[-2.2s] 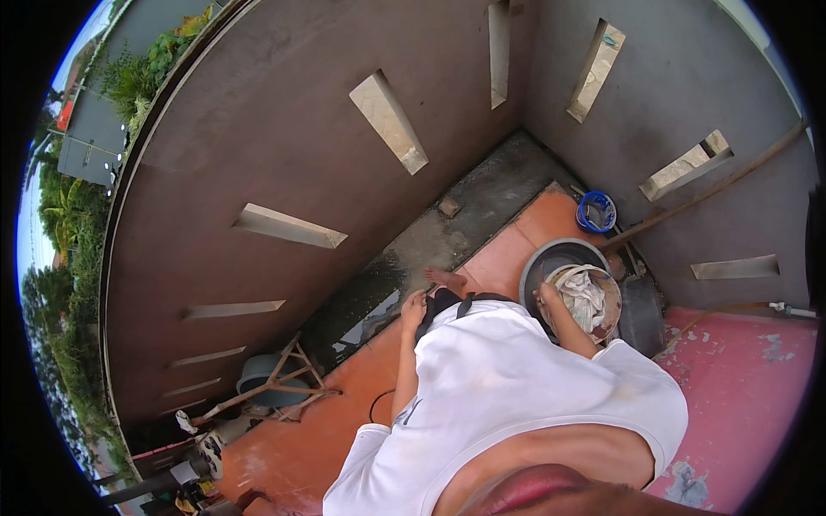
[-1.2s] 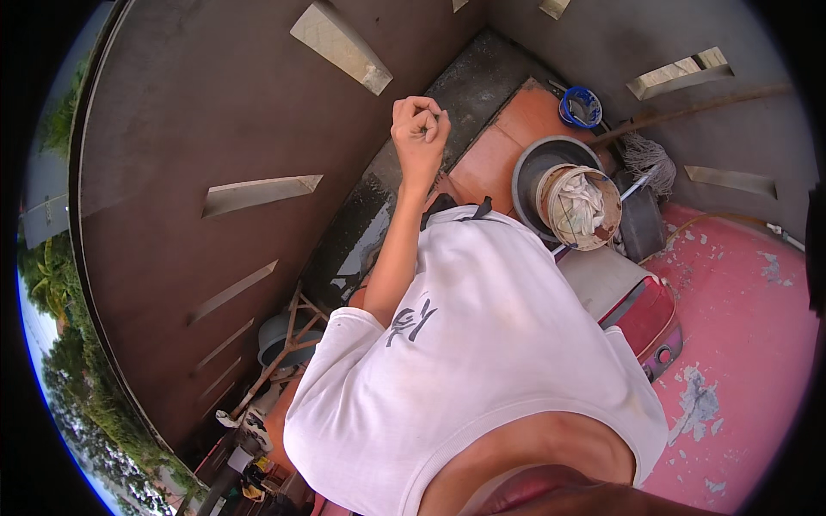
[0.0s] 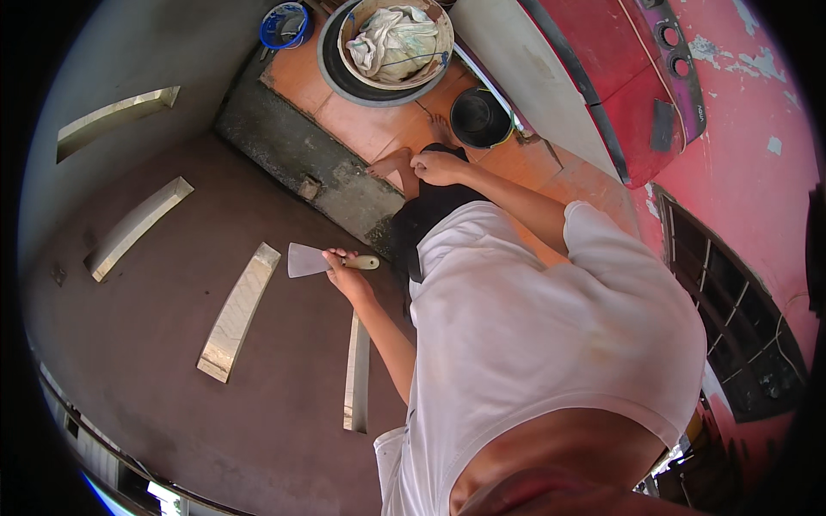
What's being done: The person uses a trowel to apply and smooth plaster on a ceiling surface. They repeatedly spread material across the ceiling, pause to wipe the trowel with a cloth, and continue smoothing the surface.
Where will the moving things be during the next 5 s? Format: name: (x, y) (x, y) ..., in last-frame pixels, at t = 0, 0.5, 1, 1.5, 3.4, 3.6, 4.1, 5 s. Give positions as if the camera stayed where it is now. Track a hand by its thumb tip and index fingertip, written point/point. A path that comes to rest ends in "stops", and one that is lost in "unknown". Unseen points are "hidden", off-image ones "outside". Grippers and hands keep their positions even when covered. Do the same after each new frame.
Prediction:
metal putty knife with cream handle: (325, 261) (411, 290) (432, 286) (430, 299) (382, 264) (381, 255) (398, 262) (409, 256)
string mop with light blue handle: (472, 64) (472, 64) (472, 64) (472, 64) (602, 157) (599, 140) (568, 93) (554, 75)
left hand: (325, 253)/(337, 252) (419, 290)/(426, 299) (442, 286)/(452, 296) (439, 303)/(441, 302) (391, 262)/(396, 265) (390, 252)/(398, 257) (412, 258)/(415, 260) (414, 246)/(418, 245)
right hand: (416, 171)/(412, 170) (494, 82)/(493, 80) (430, 19)/(427, 26) (416, 5)/(419, 8) (656, 139)/(645, 142) (643, 117)/(633, 117) (602, 60)/(589, 54) (552, 62)/(541, 54)

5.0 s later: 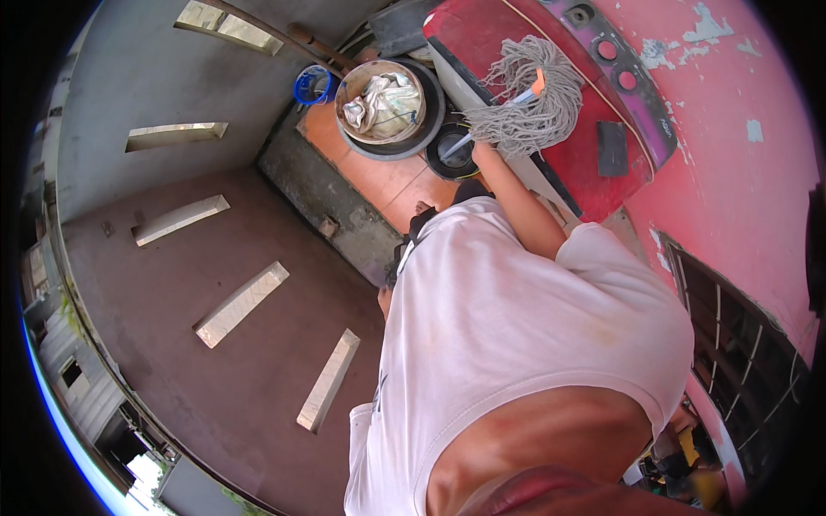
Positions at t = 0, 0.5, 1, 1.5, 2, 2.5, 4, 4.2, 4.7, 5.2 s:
metal putty knife with cream handle: (383, 285) (386, 281) (362, 275) (340, 270) (306, 287) (242, 260) (137, 268) (136, 283) (135, 278) (147, 232)
left hand: (387, 276)/(393, 277) (393, 281)/(396, 285) (402, 283)/(404, 281) (351, 272)/(352, 268) (311, 286)/(317, 280) (247, 264)/(251, 258) (132, 283)/(140, 270) (127, 293)/(134, 274) (126, 290)/(129, 280) (125, 262)/(133, 249)
right hand: (488, 106)/(485, 101) (453, 151)/(453, 154) (465, 156)/(467, 160) (443, 170)/(450, 167) (376, 156)/(384, 154) (206, 143)/(207, 141) (131, 264)/(138, 265) (133, 276)/(141, 279) (138, 264)/(140, 267) (144, 215)/(146, 222)

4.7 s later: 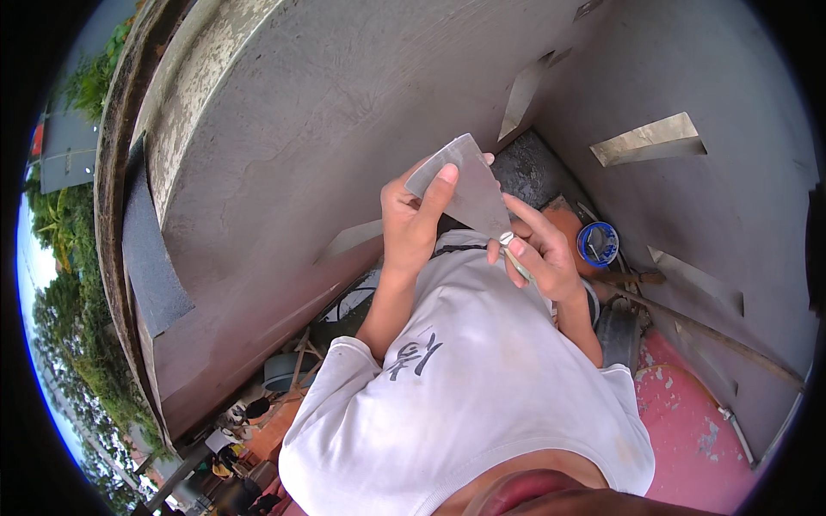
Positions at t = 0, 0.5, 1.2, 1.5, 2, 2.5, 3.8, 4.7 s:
metal putty knife with cream handle: (478, 206) (561, 277) (547, 279) (481, 248) (388, 204) (362, 204) (340, 206) (337, 208)
left hand: (451, 167)/(473, 151) (536, 191)/(548, 199) (507, 200)/(585, 197) (382, 236)/(490, 162) (349, 174)/(429, 151) (342, 164)/(396, 182) (357, 168)/(376, 192) (348, 175)/(368, 197)
right hand: (512, 243)/(496, 197) (591, 306)/(578, 268) (582, 305)/(565, 265) (528, 274)/(504, 233) (435, 233)/(422, 231) (406, 242)/(411, 243) (391, 253)/(381, 259) (391, 258)/(388, 259)

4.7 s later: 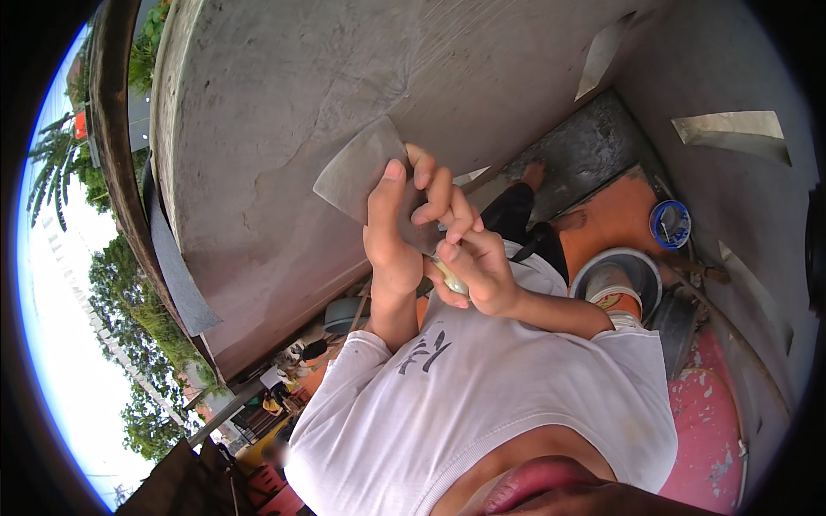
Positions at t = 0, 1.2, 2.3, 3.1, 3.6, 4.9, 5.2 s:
metal putty knife with cream handle: (383, 193) (381, 201) (375, 207) (401, 184) (395, 185) (405, 185) (417, 179)
left hand: (390, 163)/(418, 183) (373, 181)/(423, 164) (374, 185)/(416, 179) (404, 158)/(443, 161) (405, 156)/(447, 154) (413, 157)/(453, 154) (425, 150)/(464, 148)
right hand: (445, 247)/(441, 247) (428, 241)/(406, 194) (431, 248)/(403, 201) (450, 235)/(421, 192) (457, 225)/(432, 181) (465, 226)/(436, 180) (476, 223)/(448, 179)

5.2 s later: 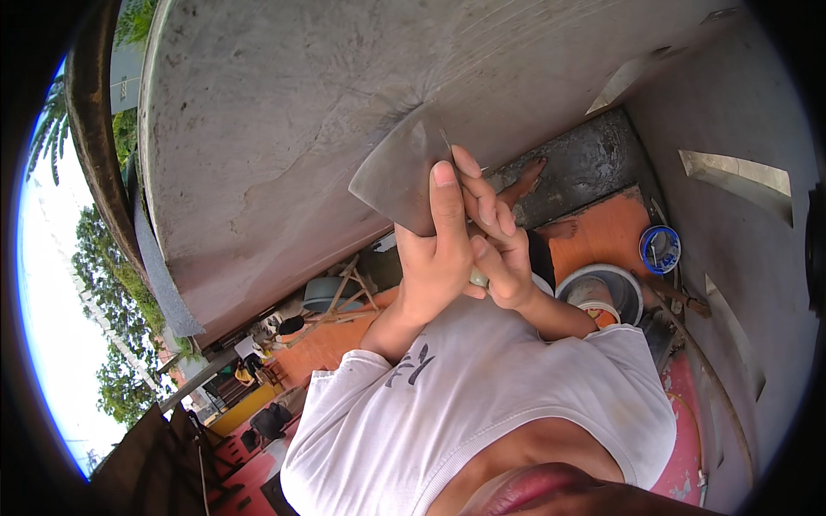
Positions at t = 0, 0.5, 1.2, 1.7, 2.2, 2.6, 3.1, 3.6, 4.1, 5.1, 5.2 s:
metal putty knife with cream handle: (419, 191) (415, 192) (419, 191) (418, 189) (424, 193) (465, 162) (420, 187) (416, 169) (419, 180) (408, 203) (410, 203)
left hand: (434, 168)/(474, 169) (428, 172)/(468, 170) (436, 172)/(481, 168) (432, 162)/(472, 167) (442, 167)/(484, 173) (479, 136)/(520, 147) (428, 167)/(478, 172) (430, 142)/(481, 158) (430, 156)/(479, 160) (420, 182)/(465, 179) (420, 181)/(465, 177)
right hand: (473, 242)/(450, 191) (469, 243)/(446, 191) (480, 244)/(454, 199) (476, 237)/(468, 235) (488, 238)/(476, 219) (521, 220)/(507, 179) (484, 240)/(469, 204) (477, 237)/(465, 182) (475, 246)/(456, 208) (463, 261)/(447, 206) (464, 261)/(448, 207)

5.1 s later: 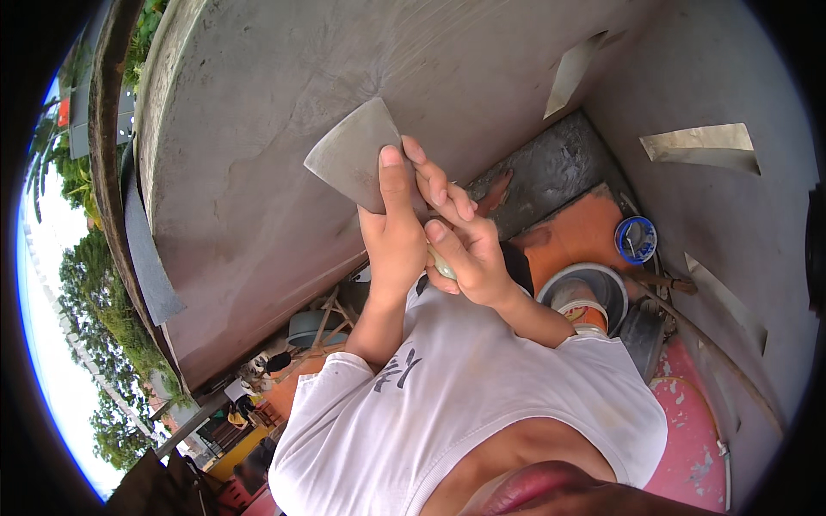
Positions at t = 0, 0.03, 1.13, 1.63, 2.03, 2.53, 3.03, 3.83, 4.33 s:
metal putty knife with cream handle: (376, 175) (377, 176) (388, 153) (394, 130) (390, 133) (402, 101) (404, 110) (411, 97) (411, 114)
left hand: (383, 148)/(423, 149) (383, 148)/(424, 148) (400, 125)/(437, 130) (409, 101)/(446, 105) (407, 105)/(446, 109) (422, 73)/(464, 83) (424, 79)/(466, 89) (435, 65)/(478, 78) (430, 87)/(470, 92)
right hand: (430, 227)/(412, 182) (432, 227)/(413, 183) (442, 197)/(420, 156) (450, 186)/(427, 139) (451, 188)/(429, 141) (468, 168)/(434, 124) (473, 170)/(445, 123) (482, 159)/(451, 108) (476, 177)/(447, 128)

